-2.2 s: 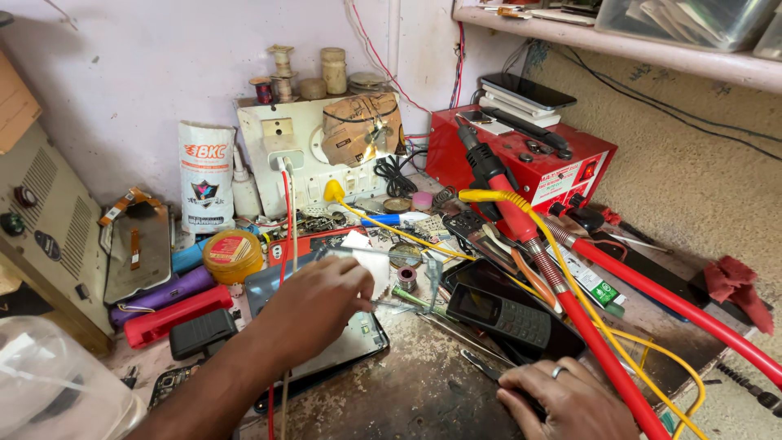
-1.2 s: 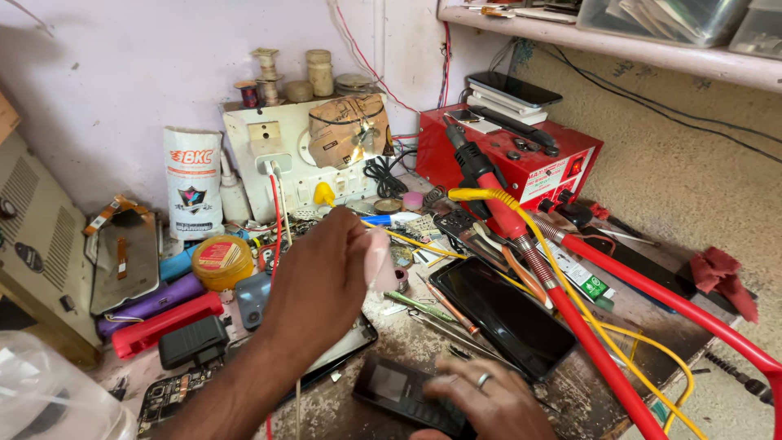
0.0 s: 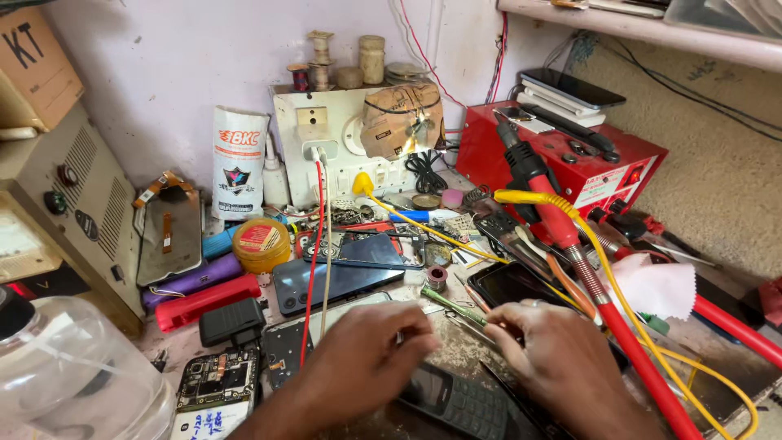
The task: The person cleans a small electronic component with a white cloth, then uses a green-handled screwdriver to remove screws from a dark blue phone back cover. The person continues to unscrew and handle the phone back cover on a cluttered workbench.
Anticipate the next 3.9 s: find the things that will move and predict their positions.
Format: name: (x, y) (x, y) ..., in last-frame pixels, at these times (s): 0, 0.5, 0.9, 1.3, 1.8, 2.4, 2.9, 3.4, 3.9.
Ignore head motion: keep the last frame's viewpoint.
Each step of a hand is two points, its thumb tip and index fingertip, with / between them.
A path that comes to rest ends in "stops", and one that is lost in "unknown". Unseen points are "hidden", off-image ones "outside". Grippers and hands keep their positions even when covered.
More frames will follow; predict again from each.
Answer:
dark blue keypad phone: (451, 400) (446, 397) (448, 364) (437, 343) (436, 347) (434, 348) (436, 357) stops
dark phone back cover: hidden hidden (450, 364) (440, 343) (441, 347) (439, 349) (439, 357) stops
left hand: (448, 349)/(436, 346) (424, 437)/(424, 359) (431, 350)/(424, 328) (434, 362)/(431, 318) (446, 382)/(426, 316) (456, 389)/(426, 319) (449, 391)/(404, 303) (452, 386)/(408, 313) (437, 382)/(404, 312)
right hand: (493, 337)/(497, 322) (526, 404)/(528, 381) (485, 409)/(474, 356) (469, 386)/(456, 346) (462, 411)/(452, 355) (467, 412)/(452, 336) (475, 411)/(462, 359) (474, 409)/(471, 369) (482, 439)/(465, 374)

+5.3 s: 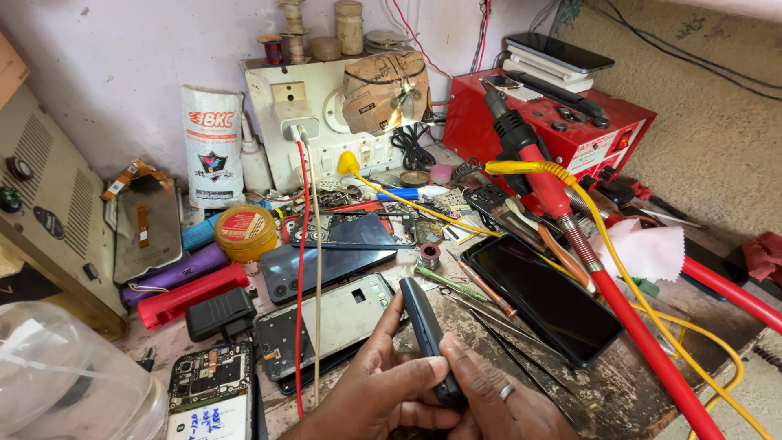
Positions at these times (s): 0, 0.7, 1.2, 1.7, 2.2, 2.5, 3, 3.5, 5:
dark blue keypad phone: (428, 340) (440, 351) (431, 349) (428, 356) (434, 349) (426, 349) (426, 352) (459, 347) (424, 327)
dark phone back cover: (433, 339) (445, 350) (439, 344) (546, 265) (534, 273) stops
black phone battery: hidden hidden hidden (434, 367) (457, 373) (550, 264) (533, 275) stops
red SIM card: hidden hidden hidden hidden hidden (417, 354) (419, 357) (441, 357) (416, 357)
left hand: (432, 362)/(403, 300) (449, 385)/(413, 298) (440, 385)/(403, 299) (428, 372)/(422, 304) (421, 330)/(444, 311) (411, 326)/(431, 313) (404, 328)/(436, 330) (453, 366)/(467, 324) (415, 342)/(421, 291)
right hand: (462, 396)/(456, 344) (477, 404)/(455, 346) (486, 397)/(475, 357) (577, 291)/(605, 250) (438, 400)/(463, 343) (540, 261)/(544, 237) (499, 360)/(513, 342) (468, 362)/(471, 312) (444, 360)/(454, 314)

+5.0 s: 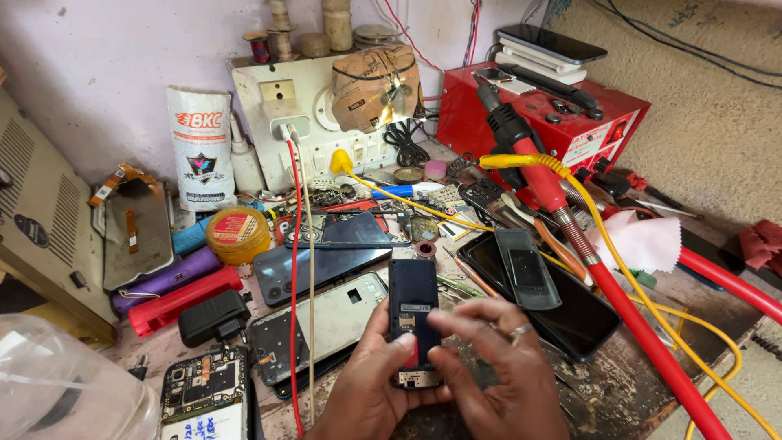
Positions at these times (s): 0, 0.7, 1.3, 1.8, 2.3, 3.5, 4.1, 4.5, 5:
dark blue keypad phone: (415, 323) (410, 327) (424, 335) (440, 373) (428, 395) (431, 388) stops
red SIM card: (409, 352) (474, 310) (531, 273) stops
green-handled screwdriver: (455, 285) (455, 285) (455, 285) (455, 285) (413, 281) (397, 334) (370, 322) (370, 322) (423, 294)
left hand: (406, 338)/(412, 286) (379, 313)/(416, 295) (406, 325)/(414, 289) (441, 388)/(412, 311) (418, 437)/(363, 364) (422, 436)/(419, 359) outside/(418, 351) (427, 437)/(415, 317) (421, 439)/(419, 320)
right hand: (436, 354)/(445, 309) (470, 320)/(471, 315) (509, 351)/(523, 335) (509, 340)/(514, 330) (446, 279)/(435, 275) (475, 339)/(516, 292) (433, 336)/(446, 281) (424, 349)/(432, 282) (471, 315)/(508, 241)

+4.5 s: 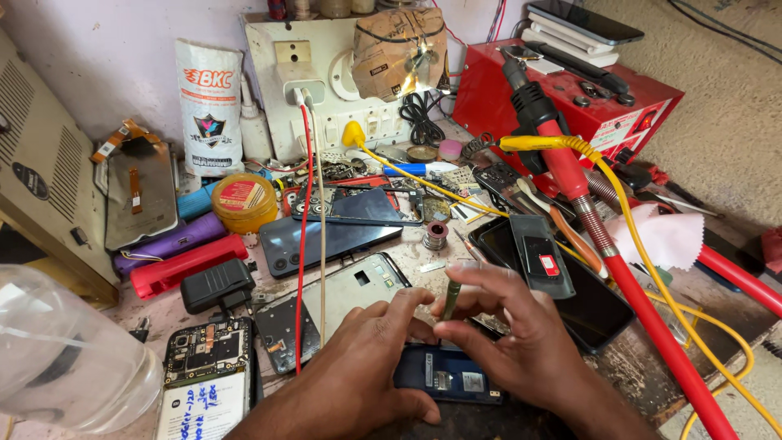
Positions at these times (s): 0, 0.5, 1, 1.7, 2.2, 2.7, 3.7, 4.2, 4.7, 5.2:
dark blue keypad phone: (446, 374) (449, 374) (448, 374) (438, 366) (424, 363) stops
green-handled screwdriver: (450, 302) (508, 272) (542, 266) (523, 266) (517, 272) (497, 280) (489, 288) (494, 293) (550, 297) (516, 305)
left hand: (441, 420)/(434, 299) (435, 422)/(438, 303) (431, 416)/(439, 301) (400, 303)/(402, 270) (406, 410)/(429, 334) (407, 410)/(431, 337) (403, 408)/(430, 336) (404, 408)/(427, 331) (406, 408)/(431, 336) (404, 406)/(436, 335)
right hand: (442, 333)/(457, 265) (494, 301)/(540, 228) (525, 291)/(581, 221) (510, 286)/(554, 219) (502, 299)/(537, 234) (482, 312)/(508, 249) (470, 321)/(497, 257) (493, 323)/(514, 264) (529, 323)/(588, 268) (493, 335)/(538, 285)

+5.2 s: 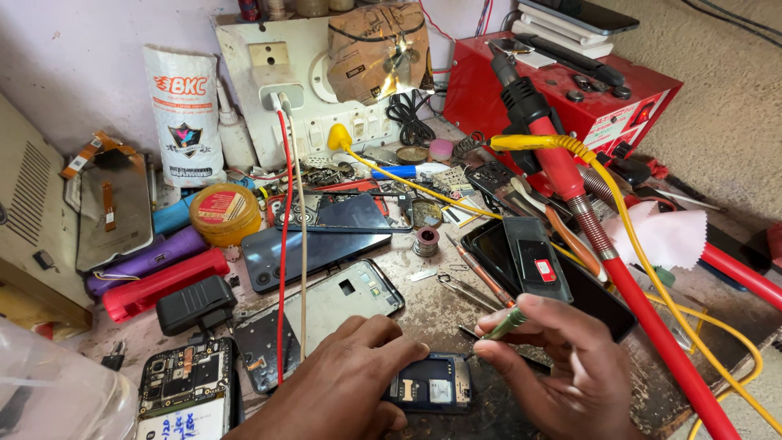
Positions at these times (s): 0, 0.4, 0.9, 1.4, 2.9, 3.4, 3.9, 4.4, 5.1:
dark blue keypad phone: (415, 381) (414, 380) (414, 384) (414, 386) (417, 382) (422, 381) (425, 381) (407, 360) (409, 359)
green-handled screwdriver: (501, 328) (483, 313) (476, 320) (474, 314) (478, 309) (484, 308) (483, 313) (493, 317) (465, 331)
left hand: (392, 428)/(425, 350) (390, 427)/(425, 351) (393, 426)/(435, 355) (389, 420)/(435, 383) (389, 418)/(434, 382) (444, 434)/(428, 379) (451, 431)/(430, 380) (435, 401)/(418, 361) (438, 402)/(420, 360)
right hand: (483, 351)/(528, 298) (466, 345)/(500, 278) (463, 348)/(477, 285) (463, 340)/(483, 282) (463, 341)/(484, 270) (468, 337)/(492, 270) (474, 342)/(502, 274) (485, 348)/(517, 275) (460, 364)/(477, 297)

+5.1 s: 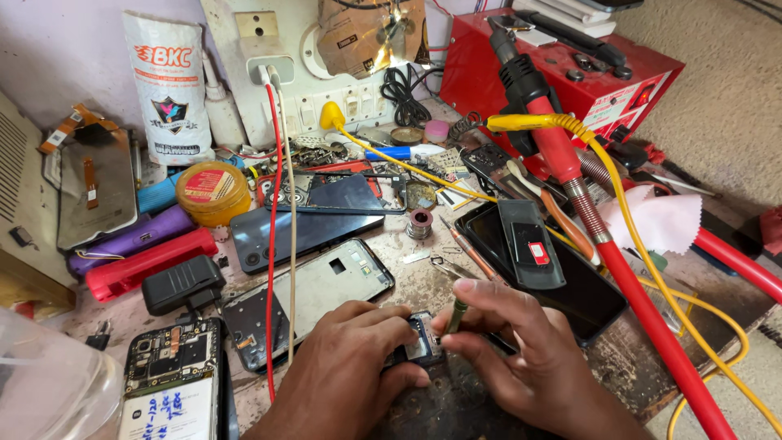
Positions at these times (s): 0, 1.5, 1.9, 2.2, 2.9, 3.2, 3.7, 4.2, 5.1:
dark blue keypad phone: (398, 343) (384, 350) (394, 349) (395, 348) (352, 361) (352, 361) (380, 348) stops
green-handled screwdriver: (456, 317) (454, 314) (468, 308) (473, 301) (484, 265) (458, 261) (403, 256) (398, 268) (392, 278)
left hand: (428, 387)/(410, 345) (391, 392)/(415, 356) (402, 386)/(422, 345) (406, 381)/(406, 310) outside/(511, 400) outside/(476, 384) (378, 401)/(355, 334) (388, 399)/(381, 331) (390, 400)/(383, 323)
right hand: (450, 349)/(469, 282) (454, 347)/(474, 283) (461, 335)/(481, 263) (465, 342)/(496, 263) (474, 299)/(521, 220) (443, 289)/(478, 204) (397, 288)/(414, 210) (383, 304)/(396, 229) (390, 310)/(395, 240)

